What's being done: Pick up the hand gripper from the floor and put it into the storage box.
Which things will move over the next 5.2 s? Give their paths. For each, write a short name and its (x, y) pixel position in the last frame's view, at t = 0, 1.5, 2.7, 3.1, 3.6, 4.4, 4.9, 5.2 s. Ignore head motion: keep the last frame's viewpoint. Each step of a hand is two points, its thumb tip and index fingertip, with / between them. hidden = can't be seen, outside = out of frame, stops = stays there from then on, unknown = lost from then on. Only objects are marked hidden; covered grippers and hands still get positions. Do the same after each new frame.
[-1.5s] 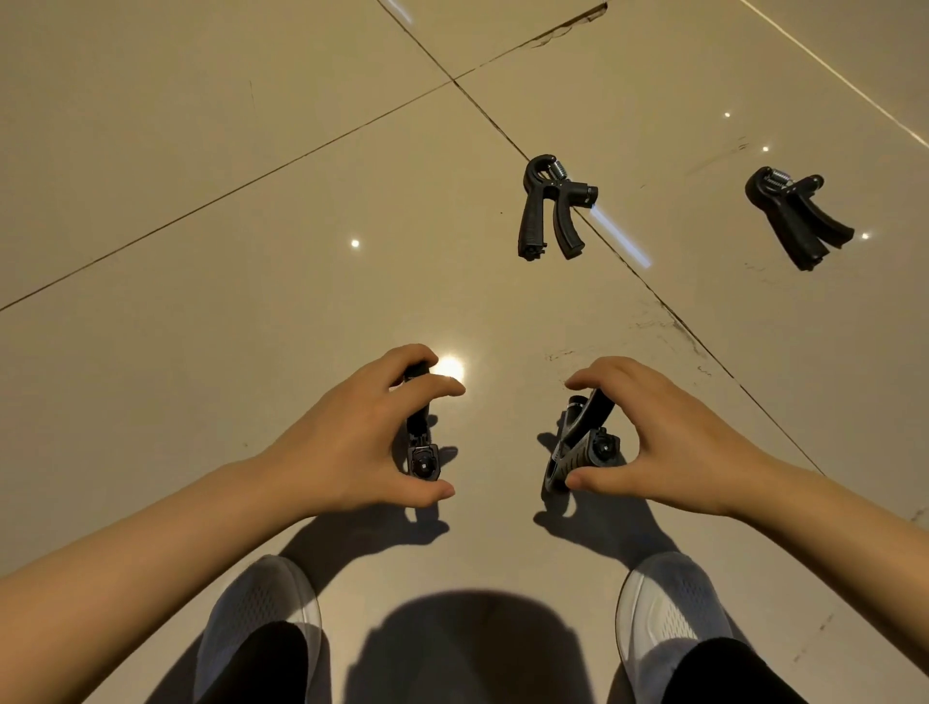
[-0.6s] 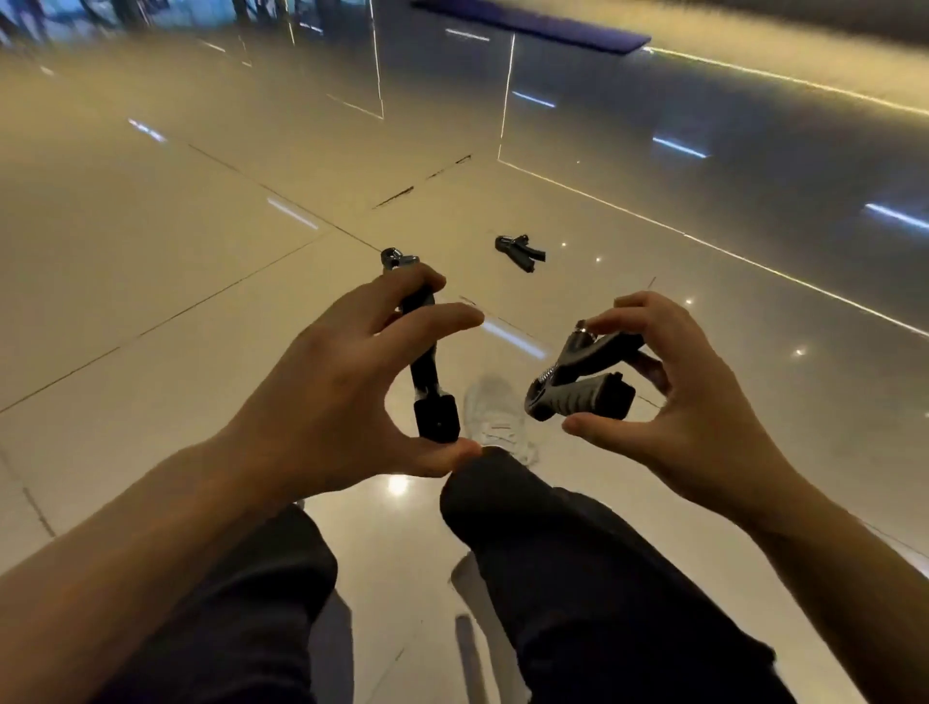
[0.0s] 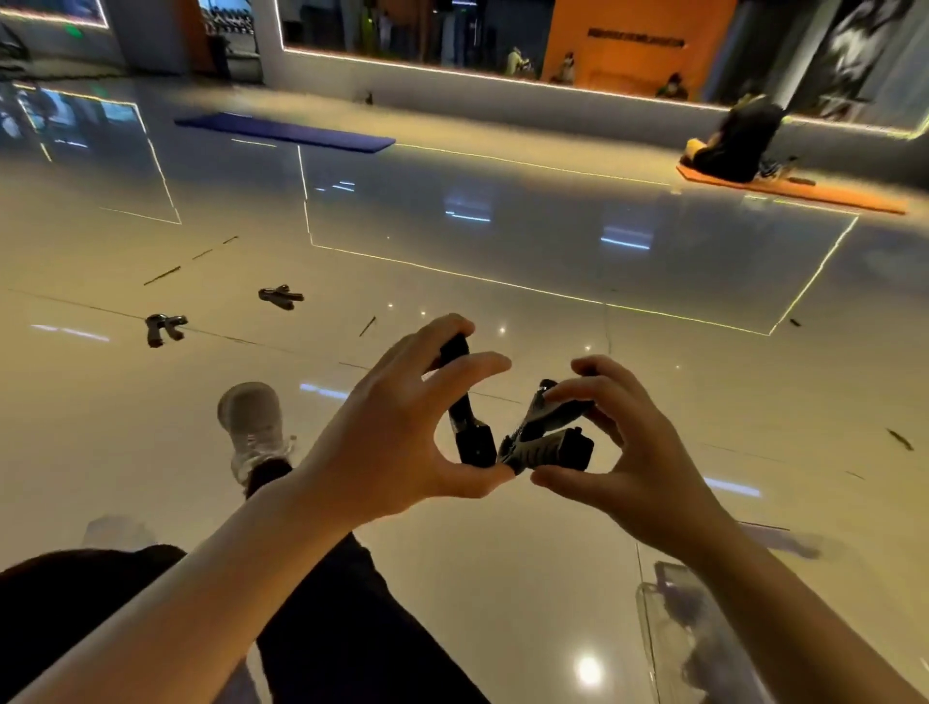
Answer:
black hand gripper: (464, 406) outside (704, 592) (710, 596) (700, 586) (701, 573) (745, 559) (788, 570)
black hand gripper: (549, 431) outside (836, 622) (816, 652) (798, 668) (794, 658) hidden hidden
left hand: (515, 470)/(502, 361) outside (738, 634)/(715, 579) (745, 637)/(721, 581) (735, 619)/(703, 566) (734, 612)/(700, 549) (775, 634)/(758, 562) (805, 644)/(833, 607)
right hand: (527, 483)/(538, 408) outside (840, 632)/(848, 583) (836, 675)/(820, 582) (759, 697)/(744, 604) (760, 697)/(755, 595) (772, 584)/(761, 577) (788, 612)/(784, 587)

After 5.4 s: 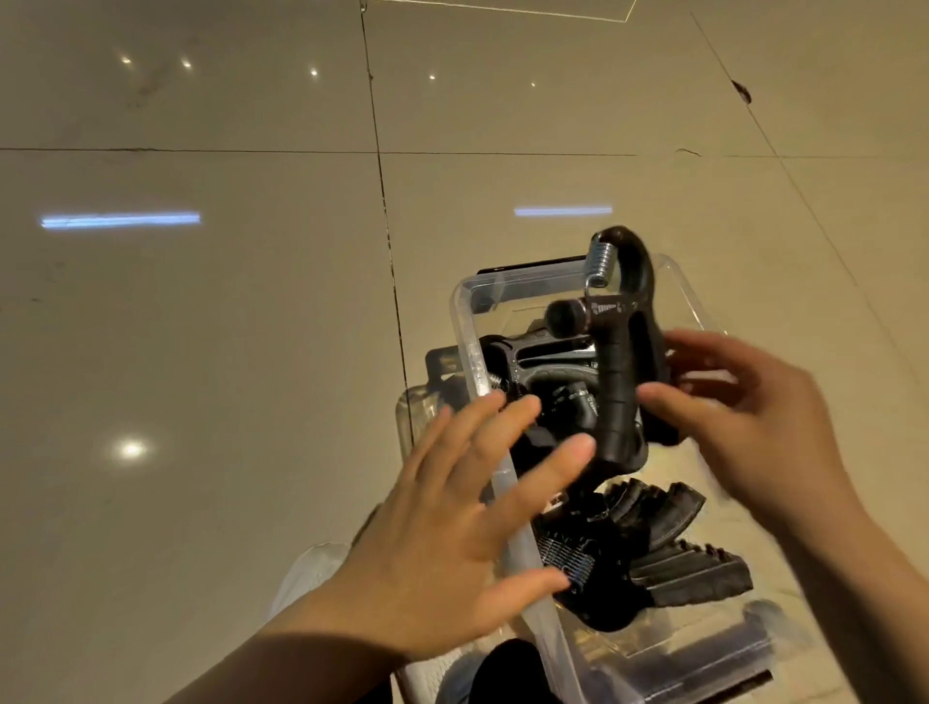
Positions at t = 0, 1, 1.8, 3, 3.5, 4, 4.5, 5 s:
black hand gripper: (621, 348) (542, 351) (537, 354) (540, 352) (540, 352) (540, 352) hidden hidden
left hand: (566, 566)/(577, 429) (543, 560)/(519, 439) (541, 562)/(517, 440) (538, 569)/(523, 445) (508, 536)/(541, 451) unknown
right hand: (633, 391)/(641, 338) (603, 389)/(590, 345) (608, 396)/(588, 362) (605, 402)/(583, 341) (710, 509)/(673, 453) unknown

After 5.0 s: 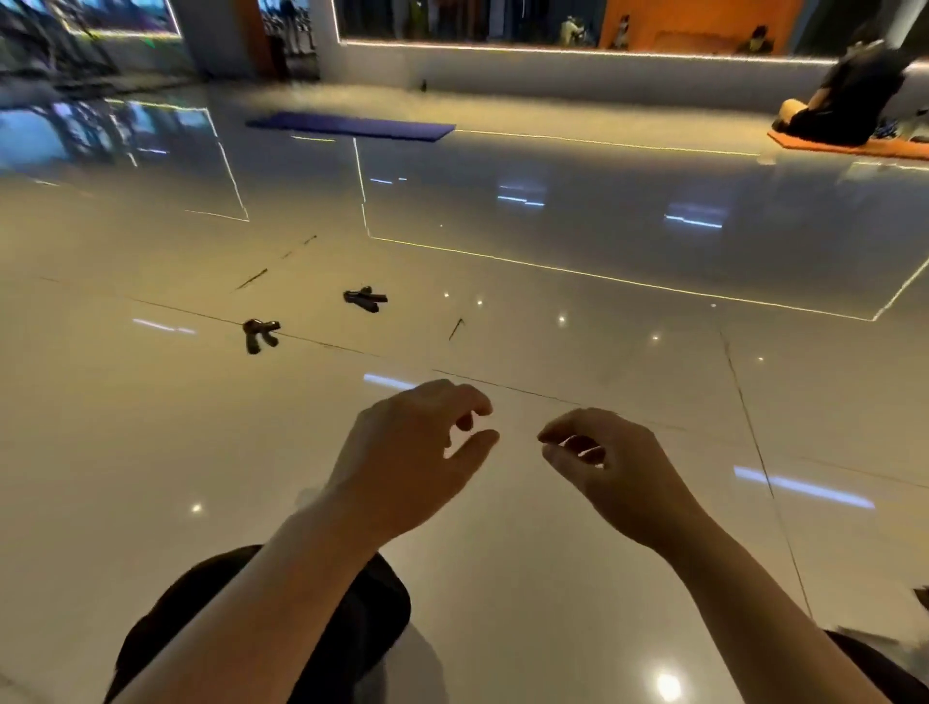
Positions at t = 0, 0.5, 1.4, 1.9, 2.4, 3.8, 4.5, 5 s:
black hand gripper: (260, 334) (260, 334) (260, 334) (260, 334) (260, 334) (255, 327) (267, 325) (277, 290)
black hand gripper: (364, 299) (364, 299) (364, 299) (364, 299) (364, 299) (358, 311) (342, 317) (327, 285)
left hand: (496, 434)/(490, 418) (333, 313)/(335, 307) (276, 238)/(275, 237) (223, 208)/(219, 198) (245, 213)/(242, 210) (275, 332)/(243, 334) (276, 328)/(255, 328) (287, 287)/(258, 272)
right hand: (546, 448)/(537, 444) (413, 279)/(407, 276) (330, 238)/(331, 240) (279, 195)/(280, 196) (306, 227)/(308, 230) (355, 315)/(360, 311) (336, 320)/(351, 308) (314, 279)/(323, 257)

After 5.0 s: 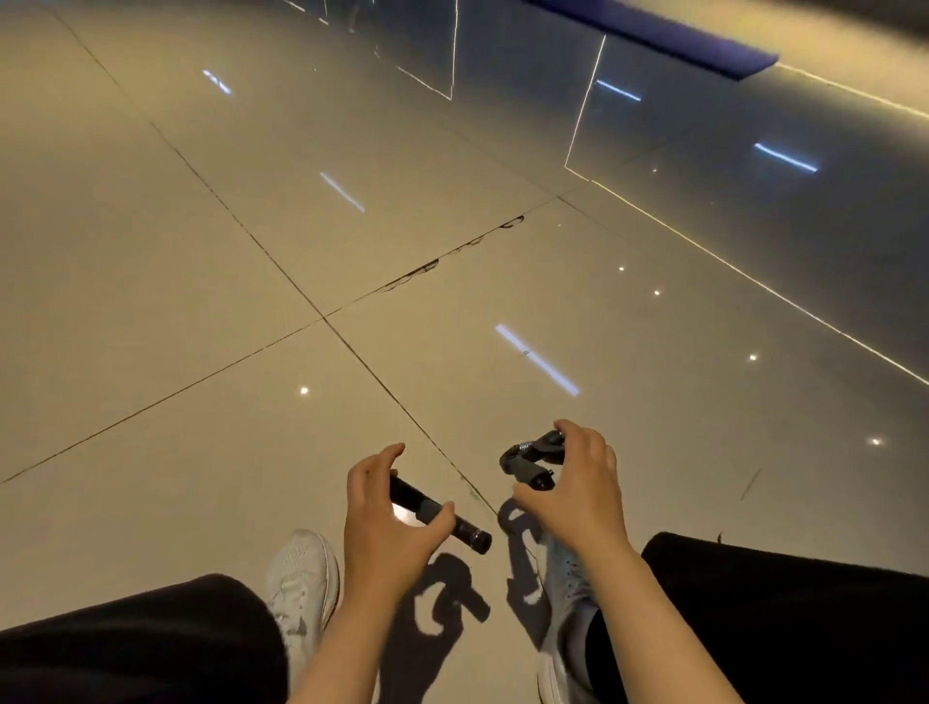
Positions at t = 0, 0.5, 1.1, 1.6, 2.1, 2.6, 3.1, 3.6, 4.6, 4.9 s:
black hand gripper: (433, 512) outside hidden hidden hidden hidden hidden hidden hidden hidden
black hand gripper: (533, 459) outside hidden hidden hidden hidden hidden hidden hidden hidden
left hand: (455, 506)/(412, 443) outside unknown
right hand: (517, 484)/(552, 418) outside unknown

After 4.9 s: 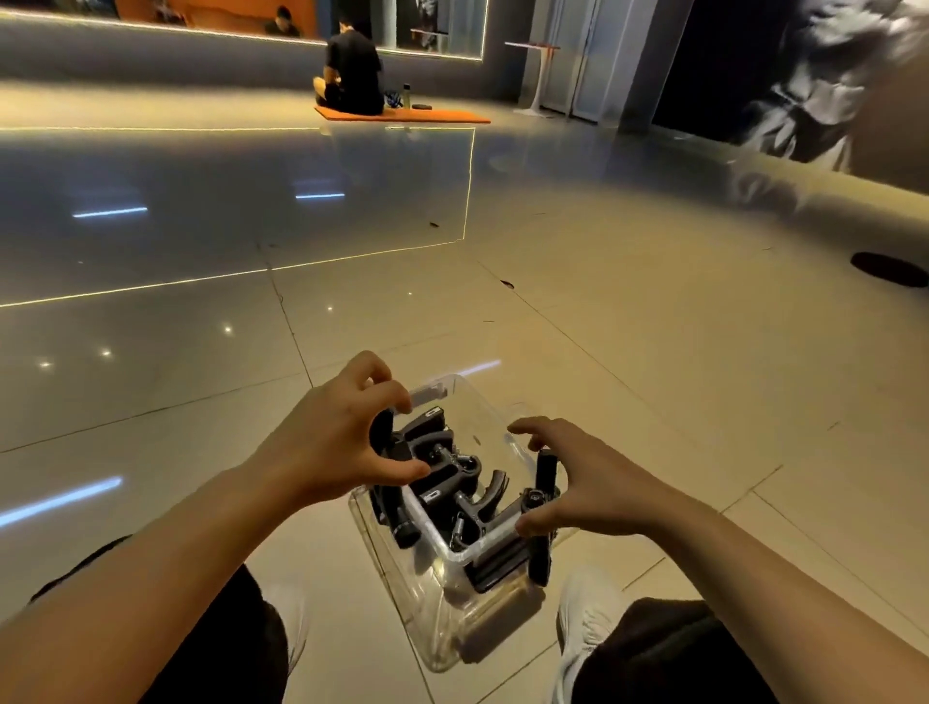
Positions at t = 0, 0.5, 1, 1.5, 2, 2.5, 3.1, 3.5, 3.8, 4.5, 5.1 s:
black hand gripper: (389, 479) (377, 424) (374, 424) (366, 433) (371, 434) (369, 430) (388, 432) (390, 419) (388, 383) (439, 348) (397, 359)
black hand gripper: (540, 512) (514, 463) (471, 502) (480, 510) (482, 511) (474, 505) (476, 524) (482, 520) stops
left hand: (436, 476)/(417, 413) (405, 424)/(399, 373) (396, 421)/(395, 390) (387, 433)/(386, 404) (393, 433)/(392, 404) (390, 428)/(392, 400) (410, 432)/(412, 403) (411, 405)/(401, 385) (407, 342)/(384, 341) (386, 316)/(377, 315) (388, 313)/(380, 277)
right hand: (514, 520)/(505, 419) (508, 482)/(479, 408) (489, 502)/(448, 452) (523, 493)/(472, 466) (525, 505)/(481, 476) (505, 492)/(459, 464) (501, 511)/(469, 491) (466, 483)/(445, 455) (399, 390)/(393, 359) (468, 327)/(464, 316) (427, 388)/(428, 375)

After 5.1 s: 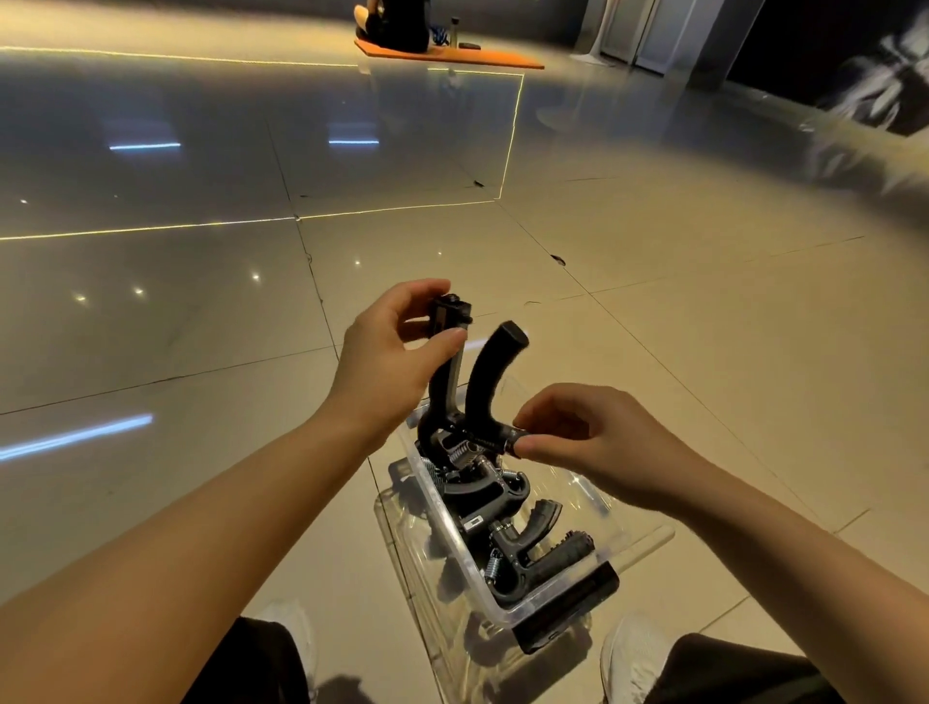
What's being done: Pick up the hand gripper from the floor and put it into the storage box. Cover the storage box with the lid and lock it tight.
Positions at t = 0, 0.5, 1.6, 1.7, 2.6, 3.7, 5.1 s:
black hand gripper: (467, 399) (478, 458) (548, 393) (546, 394) (460, 401) (455, 433) (441, 382)
left hand: (459, 330)/(449, 276) (514, 395)/(520, 280) (547, 480)/(537, 368) (542, 489)/(533, 395) (442, 471)/(424, 421) (436, 481)/(445, 440) (485, 472)/(483, 442)
right hand: (509, 449)/(510, 427) (538, 486)/(512, 320) (550, 394)/(567, 329) (559, 391)/(563, 336) (473, 409)/(481, 366) (475, 446)/(471, 410) (558, 427)/(553, 414)

